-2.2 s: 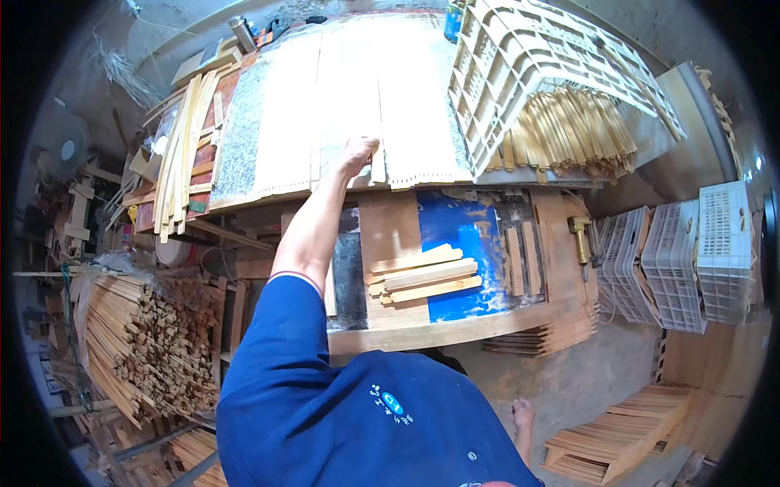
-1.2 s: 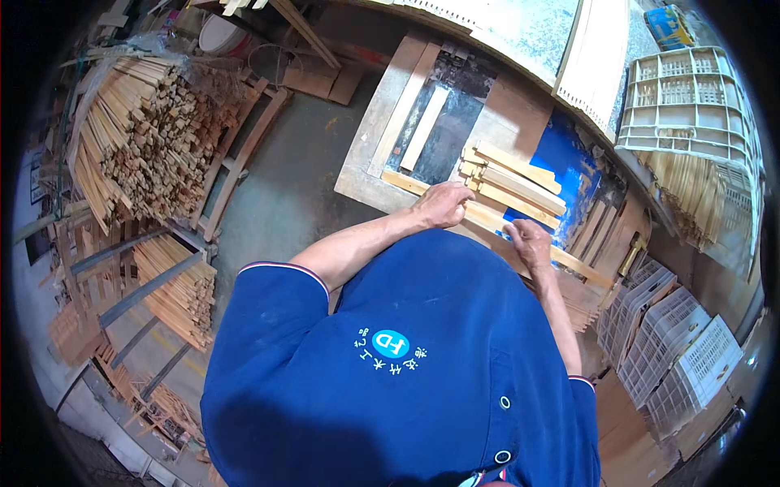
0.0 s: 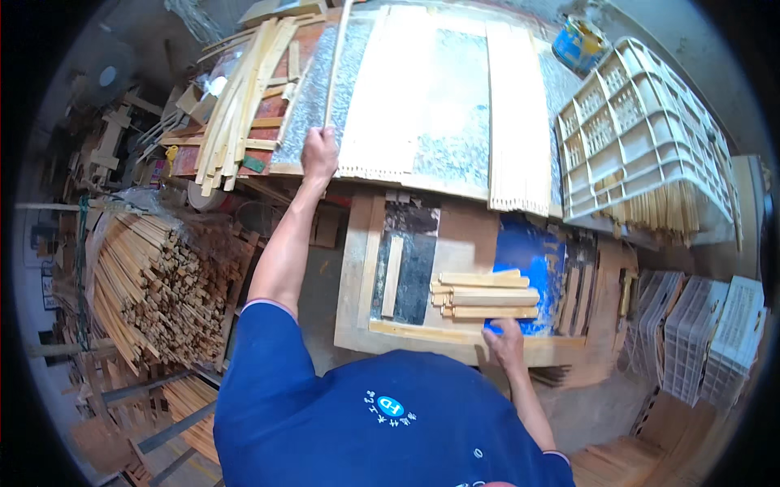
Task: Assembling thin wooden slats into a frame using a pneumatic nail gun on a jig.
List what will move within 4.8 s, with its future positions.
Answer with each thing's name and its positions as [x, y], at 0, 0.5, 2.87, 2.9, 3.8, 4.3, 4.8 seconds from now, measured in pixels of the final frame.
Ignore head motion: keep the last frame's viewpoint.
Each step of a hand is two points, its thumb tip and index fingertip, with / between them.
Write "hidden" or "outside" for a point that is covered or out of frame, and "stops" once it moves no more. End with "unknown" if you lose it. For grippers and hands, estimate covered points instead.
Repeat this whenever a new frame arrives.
yellow pneumatic nail gun: [626, 290] [626, 290] [626, 290] [626, 290] [626, 290] [626, 290] [625, 274]
long wooden slat: [338, 58] [531, 274] [495, 226] stops
short wooden slat: hidden hidden [553, 301] [553, 302] [577, 287] [577, 292] [578, 295]
left hand: [330, 126]/[327, 135] [441, 300]/[421, 290] [375, 280]/[372, 278] [374, 280]/[372, 278] [466, 340]/[465, 328] [462, 339]/[462, 326] [480, 327]/[476, 317]
right hand: [484, 331]/[493, 324] [514, 316]/[515, 282] [559, 321]/[564, 310] [558, 321]/[564, 309] [570, 292]/[572, 285] [568, 298]/[570, 291] [618, 287]/[625, 279]

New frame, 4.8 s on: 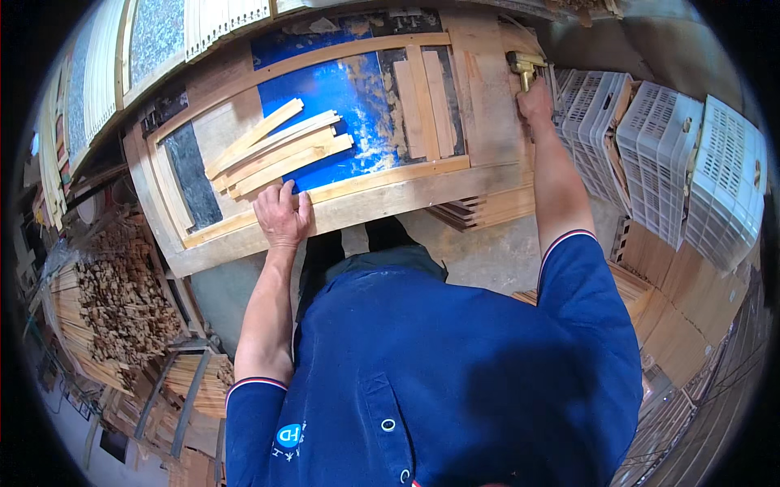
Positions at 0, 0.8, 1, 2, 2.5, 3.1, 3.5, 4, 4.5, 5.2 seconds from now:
yellow pneumatic nail gun: [528, 71] [466, 69] [457, 56] [462, 77] [463, 184] [473, 174] [266, 135] [151, 134] [156, 130] [187, 246]
left hand: [303, 193]/[292, 182] [311, 195]/[291, 183] [311, 195]/[291, 182] [310, 196]/[290, 183] [310, 193]/[290, 181] [319, 191]/[300, 180] [260, 212]/[248, 206] [261, 212]/[254, 211] [261, 212]/[255, 212] [284, 205]/[274, 191]
right hand: [524, 90]/[536, 80] [462, 76]/[475, 85] [453, 64]/[466, 72] [466, 90]/[475, 86] [489, 190]/[473, 171] [501, 185]/[486, 164] [290, 140]/[304, 126] [170, 126]/[179, 115] [176, 122]/[186, 107] [213, 222]/[201, 221]

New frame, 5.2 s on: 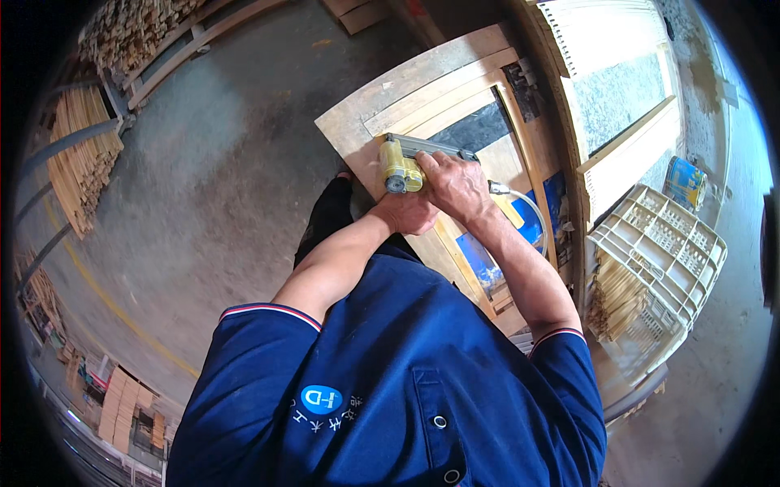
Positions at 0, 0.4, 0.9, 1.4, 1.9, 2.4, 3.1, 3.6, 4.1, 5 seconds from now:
yellow pneumatic nail gun: [408, 162] [410, 164] [535, 261] [533, 308] [545, 307] stops
long wooden slat: [446, 241] [446, 241] [446, 241] [446, 241] [436, 241] [436, 230] [428, 318] [390, 342] hidden hidden
long wooden slat: [533, 170] [533, 170] [533, 170] [533, 170] [520, 179] [530, 180] [502, 332] [445, 344] [424, 339] hidden
short wooden slat: [448, 105] [448, 105] [448, 105] [448, 105] [448, 105] [433, 98] [558, 258] [426, 337] hidden hidden
short wooden slat: [519, 286] [519, 286] [519, 286] [519, 286] [519, 286] [519, 308] [445, 419] [430, 399] hidden hidden
left hand: [429, 220]/[433, 201] [435, 218]/[434, 206] [428, 214]/[433, 202] [409, 193]/[414, 187] [401, 188]/[406, 182] [419, 203]/[415, 187] [429, 282]/[436, 259] [384, 328]/[387, 328] [438, 287]/[438, 274] [401, 240]/[399, 218]
right hand: [428, 180]/[423, 161] [431, 180]/[428, 162] [521, 275]/[534, 262] [518, 313]/[531, 311] [538, 270]/[548, 265] [541, 232]/[555, 231] [484, 389]/[493, 399] [463, 364]/[459, 359] [428, 337]/[425, 333] [434, 320]/[431, 314]

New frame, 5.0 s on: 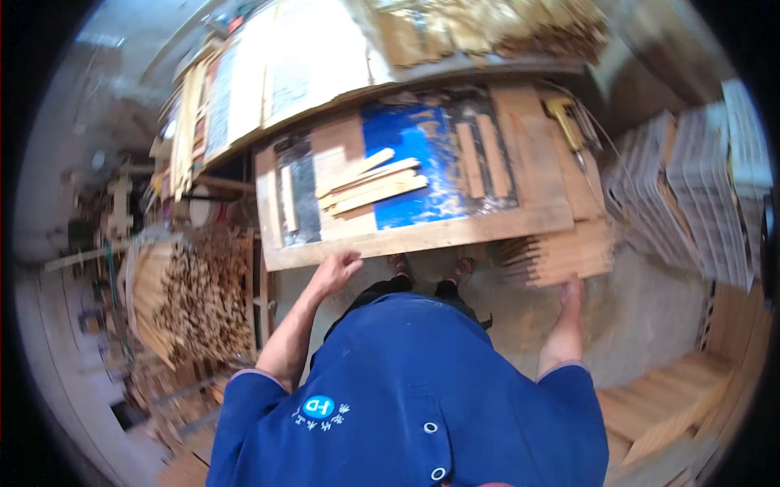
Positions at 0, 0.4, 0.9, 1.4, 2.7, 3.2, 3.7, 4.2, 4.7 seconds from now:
long wooden slat: hidden hidden [321, 45] [354, 50] [403, 234] stops
long wooden slat: hidden hidden hidden hidden [242, 95] [224, 75] [365, 108] [385, 139] [376, 129]
left hand: [360, 263]/[355, 255] [314, 120]/[308, 118] [329, 74]/[326, 77] [308, 181]/[313, 175] [241, 125]/[240, 125] [231, 119]/[232, 127] [280, 196]/[272, 196] [334, 195]/[329, 182] [366, 218]/[362, 201]
right hand: [572, 268]/[569, 267] [556, 280]/[559, 279] [502, 346]/[504, 344] [340, 206]/[322, 180] [390, 231]/[391, 226] [422, 236]/[426, 234] [270, 174]/[252, 154] [396, 139]/[395, 124] [377, 142]/[377, 129]

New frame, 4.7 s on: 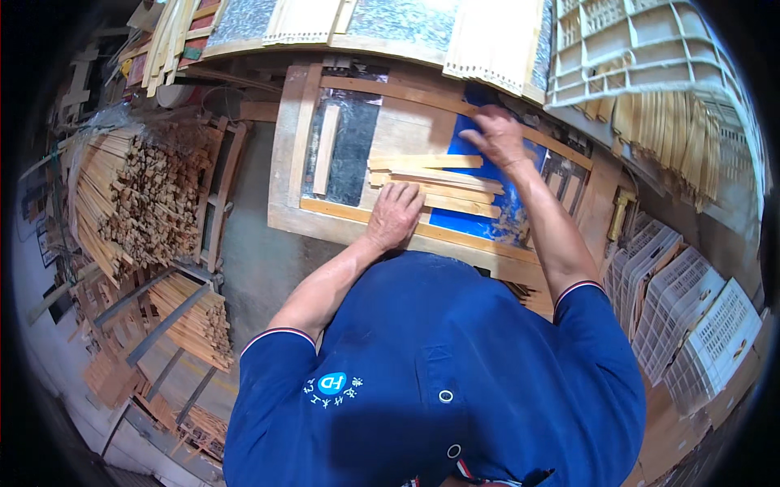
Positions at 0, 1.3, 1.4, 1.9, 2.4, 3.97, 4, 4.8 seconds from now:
yellow pneumatic nail gun: [622, 212] [622, 212] [622, 212] [622, 212] [622, 212] [628, 222] [629, 221] [593, 186]
short wooden slat: hidden [385, 154] [355, 146] [319, 131] [318, 135] [317, 148] stops
short wooden slat: [427, 161] [556, 197] [554, 197] [560, 199] [558, 199] [553, 218] stops
left hand: [419, 214]/[424, 196] [365, 183]/[359, 166] [340, 177]/[331, 163] [324, 153]/[311, 137] [325, 155]/[316, 138] [460, 234]/[458, 223] stops
right hand: [465, 134]/[472, 117] [546, 215]/[551, 200] [547, 214]/[549, 198] [555, 220]/[557, 198] [555, 221]/[558, 196] [621, 217]/[629, 209] [624, 219]/[631, 211] [586, 185]/[592, 191]

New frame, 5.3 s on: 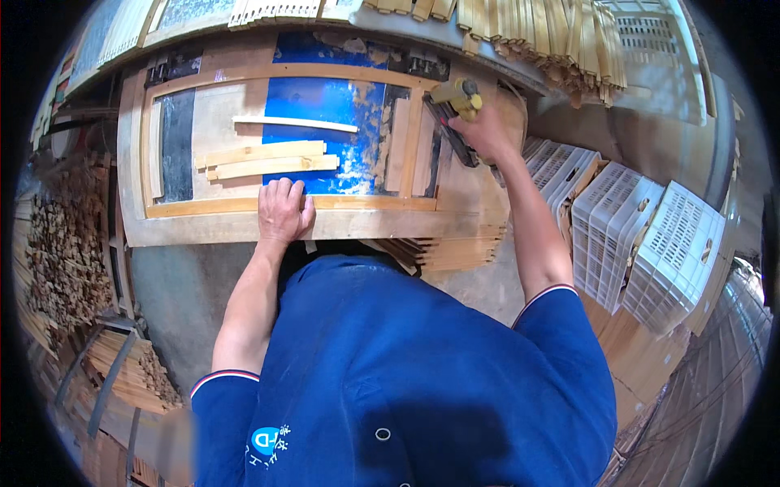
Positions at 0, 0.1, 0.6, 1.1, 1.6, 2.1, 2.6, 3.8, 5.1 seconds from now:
yellow pneumatic nail gun: [455, 114] [453, 141] [430, 219] [443, 215] [290, 139] [150, 88] [155, 86] [170, 196] [497, 259]
left hand: [308, 198]/[301, 185] [309, 197]/[301, 185] [310, 198]/[303, 184] [319, 193]/[311, 188] [305, 200]/[298, 197] [249, 209]/[238, 188] [252, 207]/[242, 192] [288, 167]/[292, 164] [422, 241]/[446, 195]
right hand: [451, 122]/[459, 120] [452, 156]/[456, 144] [450, 225]/[440, 209] [463, 225]/[457, 209] [312, 143]/[323, 131] [171, 82]/[188, 75] [177, 82]/[193, 68] [212, 183]/[195, 171] [485, 244]/[486, 232]

